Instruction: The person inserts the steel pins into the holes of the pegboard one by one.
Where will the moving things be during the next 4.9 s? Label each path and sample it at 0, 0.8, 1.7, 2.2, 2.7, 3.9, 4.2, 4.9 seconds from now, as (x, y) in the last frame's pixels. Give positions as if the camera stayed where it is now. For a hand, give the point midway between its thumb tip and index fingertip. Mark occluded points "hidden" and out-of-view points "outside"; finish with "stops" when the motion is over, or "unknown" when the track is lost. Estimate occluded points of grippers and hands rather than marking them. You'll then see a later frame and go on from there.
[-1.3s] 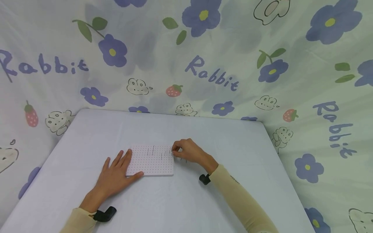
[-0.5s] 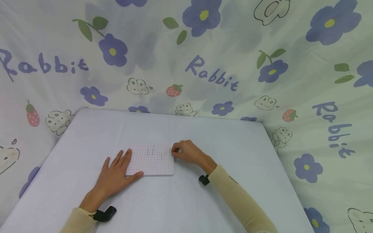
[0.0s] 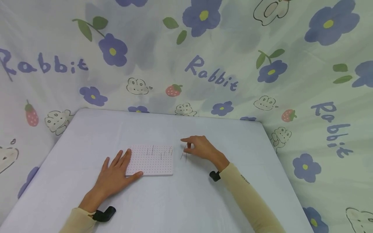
thin steel pin: (186, 157) (186, 157) (188, 161) (187, 162) (185, 162) (183, 143) (183, 137) (176, 139)
right hand: (176, 147) (179, 156) (181, 160) (182, 162) (183, 163) (181, 146) (180, 142) (172, 140)

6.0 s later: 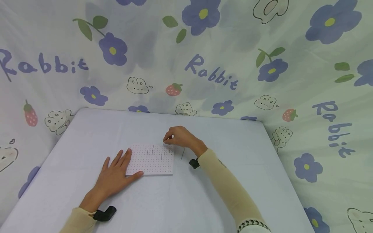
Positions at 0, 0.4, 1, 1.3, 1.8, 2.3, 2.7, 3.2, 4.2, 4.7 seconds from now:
right hand: (158, 144) (157, 145) (156, 145) (157, 144) (163, 141) (172, 151) (176, 154) (178, 156) stops

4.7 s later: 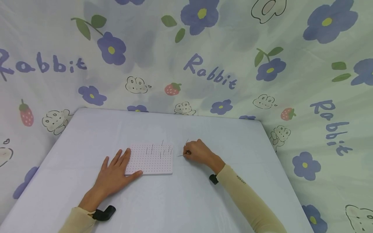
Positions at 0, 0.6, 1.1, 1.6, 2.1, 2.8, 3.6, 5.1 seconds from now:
thin steel pin: (181, 155) (180, 148) (177, 139) (175, 140) (170, 142) (167, 143) stops
right hand: (178, 157) (176, 150) (172, 140) (170, 140) (164, 142) (161, 144) (161, 144) (170, 140)

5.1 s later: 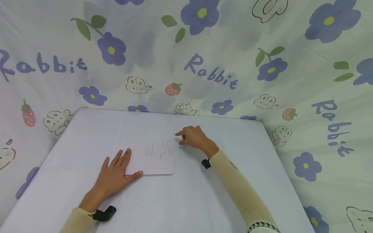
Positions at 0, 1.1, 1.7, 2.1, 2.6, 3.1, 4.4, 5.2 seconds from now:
thin steel pin: (185, 146) (187, 145) (186, 148) (186, 148) (183, 142) (179, 140) (171, 156) (169, 158)
right hand: (171, 141) (182, 147) (183, 150) (183, 150) (180, 144) (176, 142) (165, 157) (163, 160)

